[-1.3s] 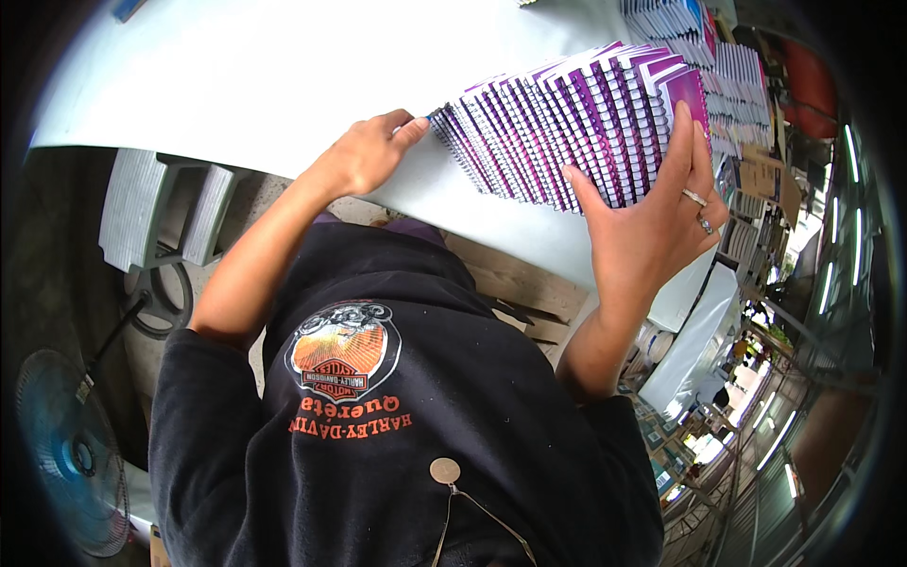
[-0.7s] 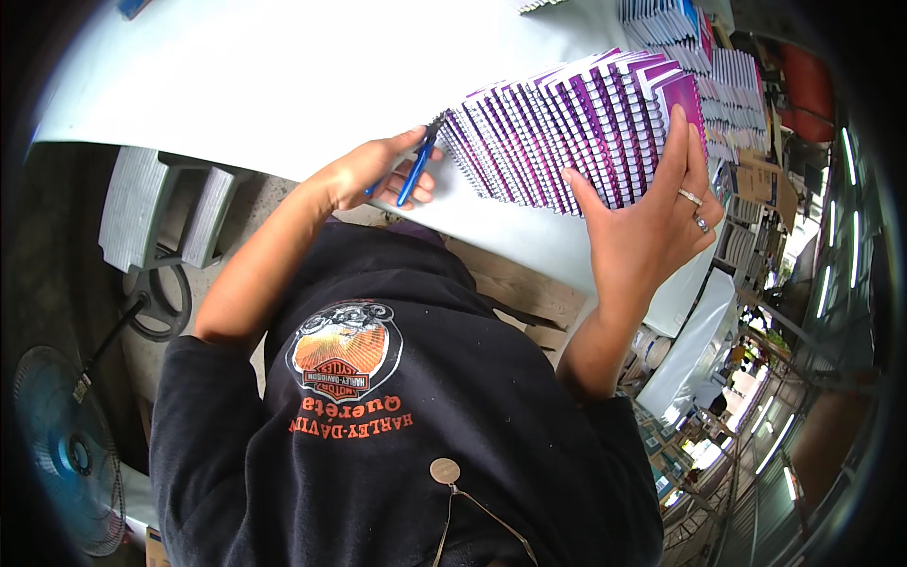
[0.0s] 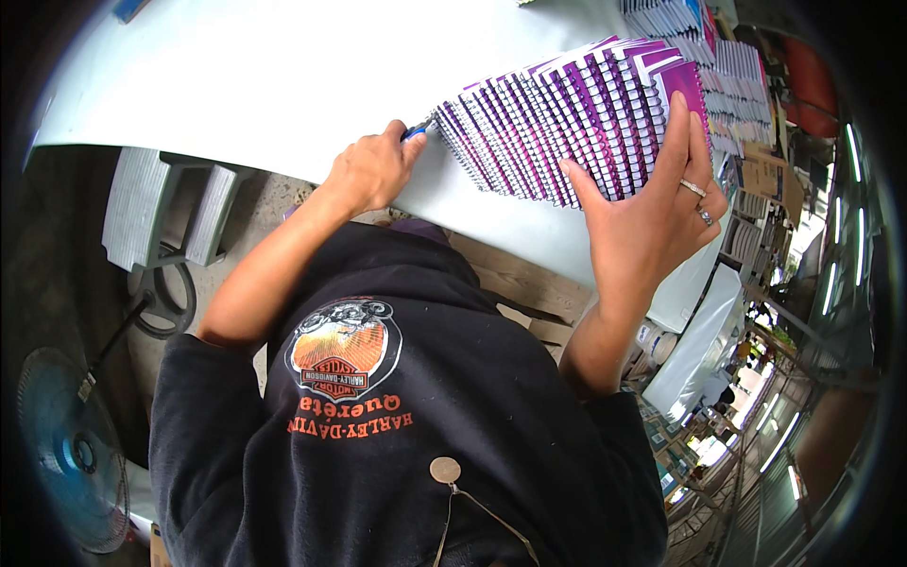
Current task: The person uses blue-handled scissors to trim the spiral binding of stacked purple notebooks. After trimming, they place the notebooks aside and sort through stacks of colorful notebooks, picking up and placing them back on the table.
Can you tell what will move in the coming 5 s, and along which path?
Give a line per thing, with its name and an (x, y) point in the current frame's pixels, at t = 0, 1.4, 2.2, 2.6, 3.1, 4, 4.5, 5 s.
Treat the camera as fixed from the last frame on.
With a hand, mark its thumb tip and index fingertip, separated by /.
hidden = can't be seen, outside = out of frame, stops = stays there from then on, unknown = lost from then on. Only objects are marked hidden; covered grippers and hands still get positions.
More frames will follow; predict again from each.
blue-handled cutting pliers: (411, 133) (410, 130) (409, 132) (397, 152) (404, 131) hidden hidden hidden
stack of purple spiral notebooks: (574, 125) (574, 125) (574, 125) (574, 125) (574, 125) (452, 59) (465, 61) (486, 96)
left hand: (419, 134)/(402, 140) (420, 130)/(391, 139) (412, 133)/(390, 144) (399, 119)/(422, 160) (411, 133)/(378, 146) (408, 91)/(402, 94) (453, 30)/(444, 29) (407, 108)/(415, 103)
right hand: (574, 168)/(670, 99) (571, 164)/(667, 101) (571, 164)/(667, 101) (570, 167)/(666, 100) (559, 171)/(663, 103) (523, 73)/(475, 72) (523, 132)/(516, 123) (559, 111)/(532, 89)

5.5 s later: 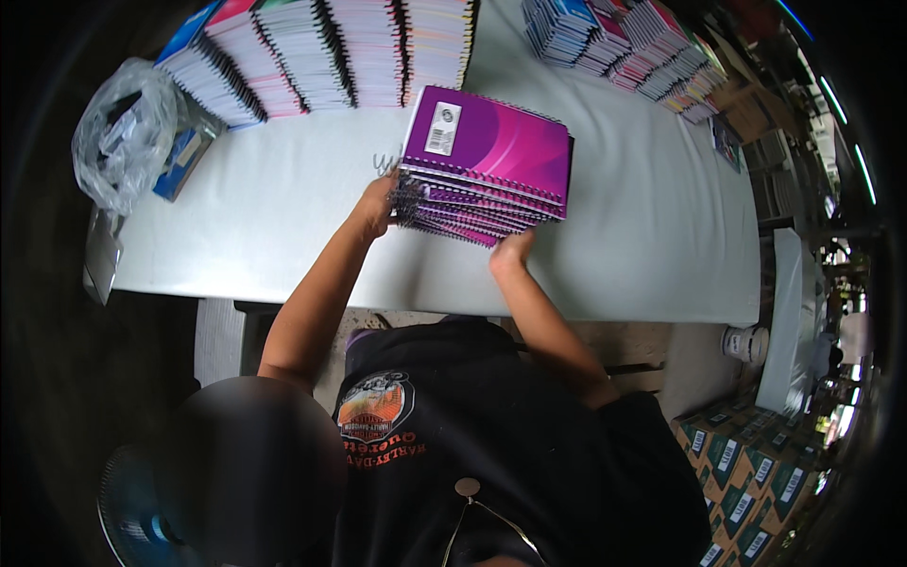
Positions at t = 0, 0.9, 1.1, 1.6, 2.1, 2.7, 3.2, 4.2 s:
blue-handled cutting pliers: hidden (396, 268) (405, 274) (435, 260) (433, 259) (427, 264) stops
left hand: (397, 171)/(407, 179) (381, 259)/(411, 258) (388, 263)/(417, 267) (417, 244)/(447, 253) (417, 239)/(446, 251) (416, 241)/(443, 260) stops
right hand: (538, 207)/(524, 193) (426, 196)/(415, 172) (433, 175)/(419, 162) (416, 222)/(412, 207) (420, 220)/(417, 209) (423, 215)/(419, 210) (425, 218)/(422, 215) (426, 208)/(417, 209)

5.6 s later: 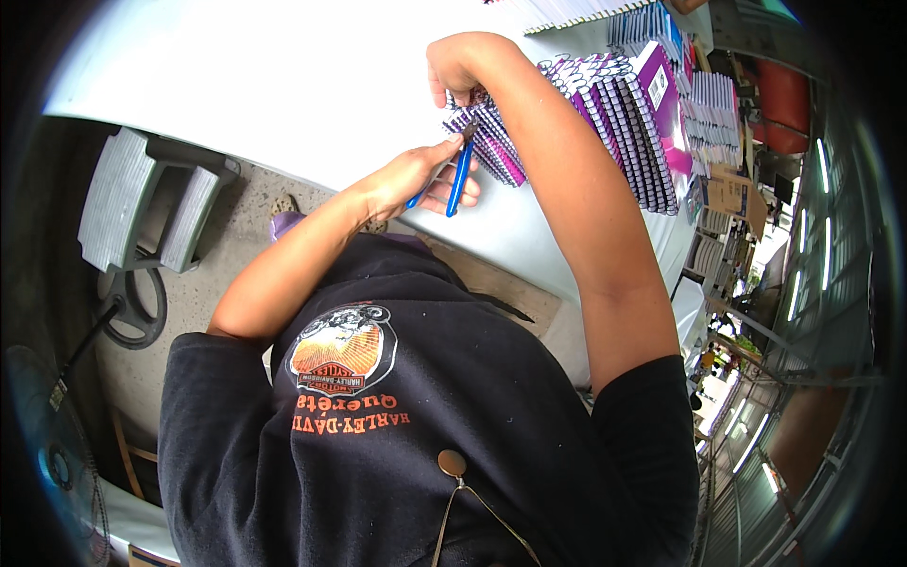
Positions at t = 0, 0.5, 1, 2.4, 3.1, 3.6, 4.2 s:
blue-handled cutting pliers: (456, 167) (374, 177) (311, 137) (305, 120) (107, 240) (237, 71) (450, 180)
left hand: (454, 129)/(472, 167) (373, 132)/(393, 165) (292, 114)/(317, 135) (291, 102)/(312, 124) (100, 238)/(123, 227) (226, 63)/(266, 74) (438, 145)/(474, 178)
right hand: (471, 99)/(444, 103) (399, 85)/(373, 82) (714, 90)/(717, 82) (788, 61)/(789, 42) unknown

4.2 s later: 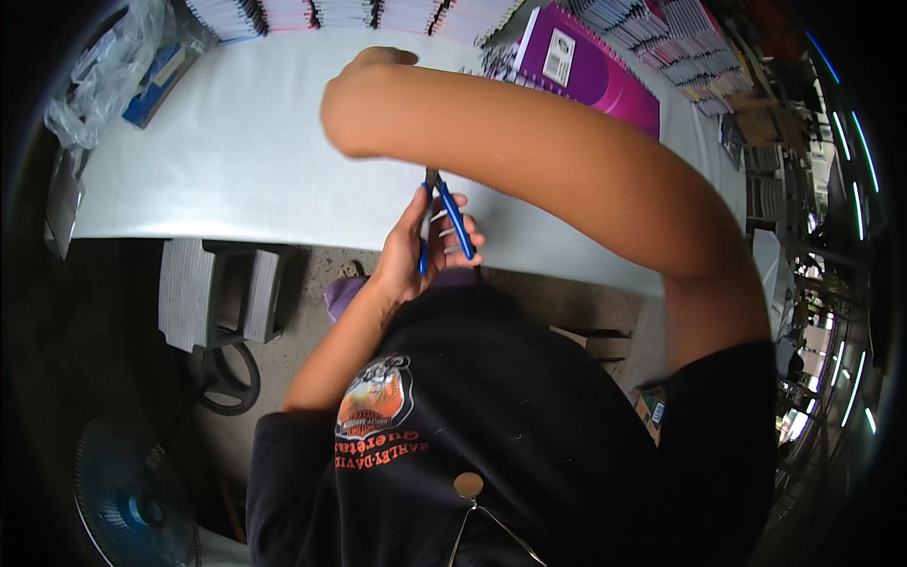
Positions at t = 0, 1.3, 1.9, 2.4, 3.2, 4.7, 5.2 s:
blue-handled cutting pliers: (441, 213) (458, 185) (458, 185) (456, 188) (459, 183) (484, 178) (472, 173)
left hand: (417, 187)/(463, 202) (441, 164)/(482, 177) (440, 163)/(480, 178) (439, 164)/(479, 177) (442, 159)/(484, 174) (457, 147)/(508, 168) (450, 143)/(503, 164)
right hand: (403, 128)/(406, 119) (451, 120)/(465, 120) (449, 117)/(464, 120) (446, 123)/(459, 122) (449, 120)/(459, 125) (472, 113)/(494, 110) (456, 104)/(476, 109)

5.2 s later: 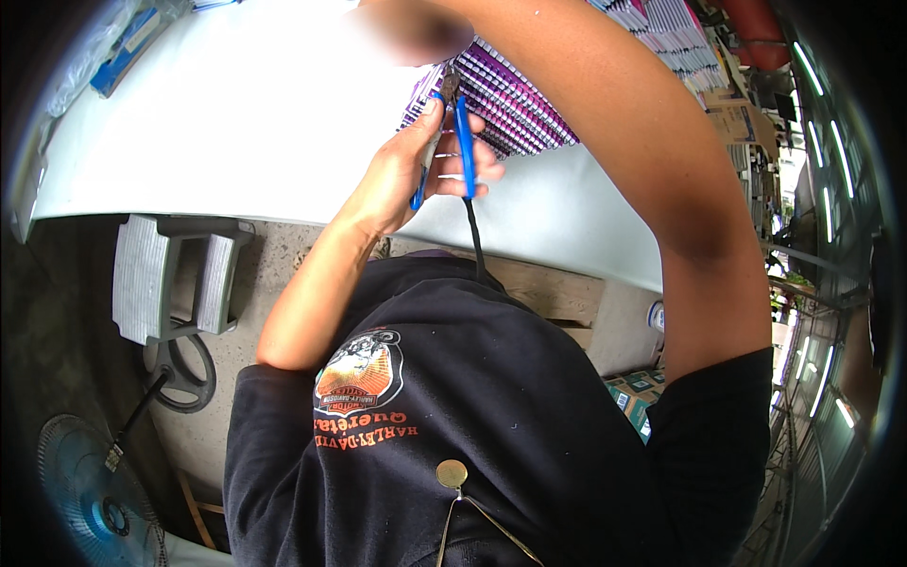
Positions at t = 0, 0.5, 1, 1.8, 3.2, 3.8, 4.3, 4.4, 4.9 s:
blue-handled cutting pliers: (448, 133) (454, 133) (469, 136) (460, 128) (485, 113) (488, 98) (478, 103) (487, 102) (507, 118)
bunch of black spiral wire offcuts: hidden hidden hidden hidden (450, 21) (446, 9) (446, 5) (444, 5) outside
left hand: (428, 98)/(481, 128) (422, 97)/(473, 127) (442, 93)/(497, 125) (441, 96)/(490, 135) (466, 72)/(524, 111) (470, 51)/(530, 94) (458, 62)/(519, 106) (468, 56)/(530, 98) (491, 67)/(549, 119)
right hand: (436, 68)/(455, 75) (430, 56)/(444, 60) (451, 43)/(464, 39) (460, 53)/(481, 49) (479, 22)/(463, 22) (472, 33)/(450, 24) (477, 29)/(452, 18) (476, 29)/(450, 20) (488, 1)/(462, 6)

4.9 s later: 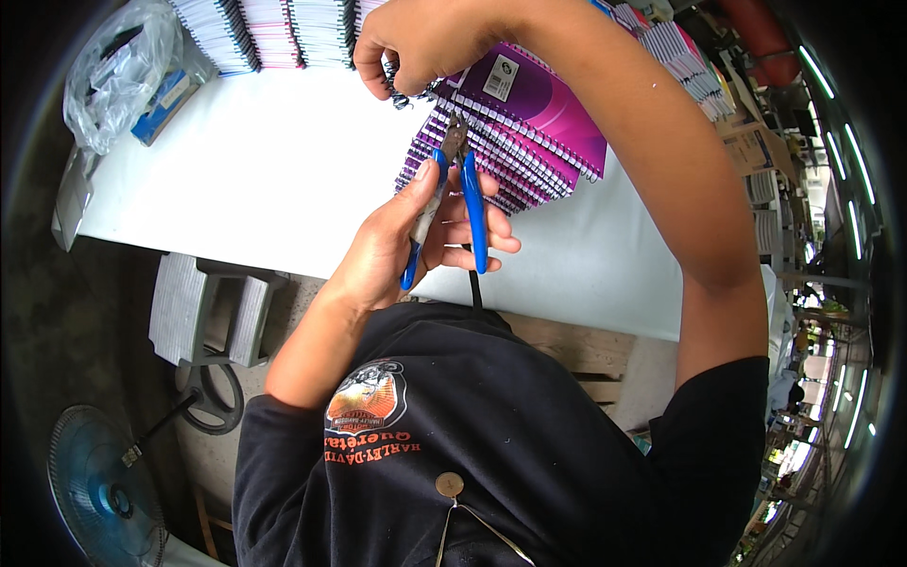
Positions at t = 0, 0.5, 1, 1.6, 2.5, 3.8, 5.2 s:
blue-handled cutting pliers: (452, 191) (450, 172) (367, 171) (313, 172) (268, 176) (414, 196) (418, 149)
bunch of black spiral wire offcuts: (395, 86) (398, 79) (405, 43) (272, 153) hidden hidden hidden
left hand: (417, 153)/(492, 187) (414, 133)/(492, 162) (351, 141)/(402, 160) (253, 130)/(301, 129) unknown
right hand: (416, 86)/(403, 93) (429, 90)/(404, 90) (432, 55)/(397, 50) (281, 174)/(272, 156) (290, 228)/(290, 203) (489, 116)/(499, 107) (488, 132)/(498, 95)

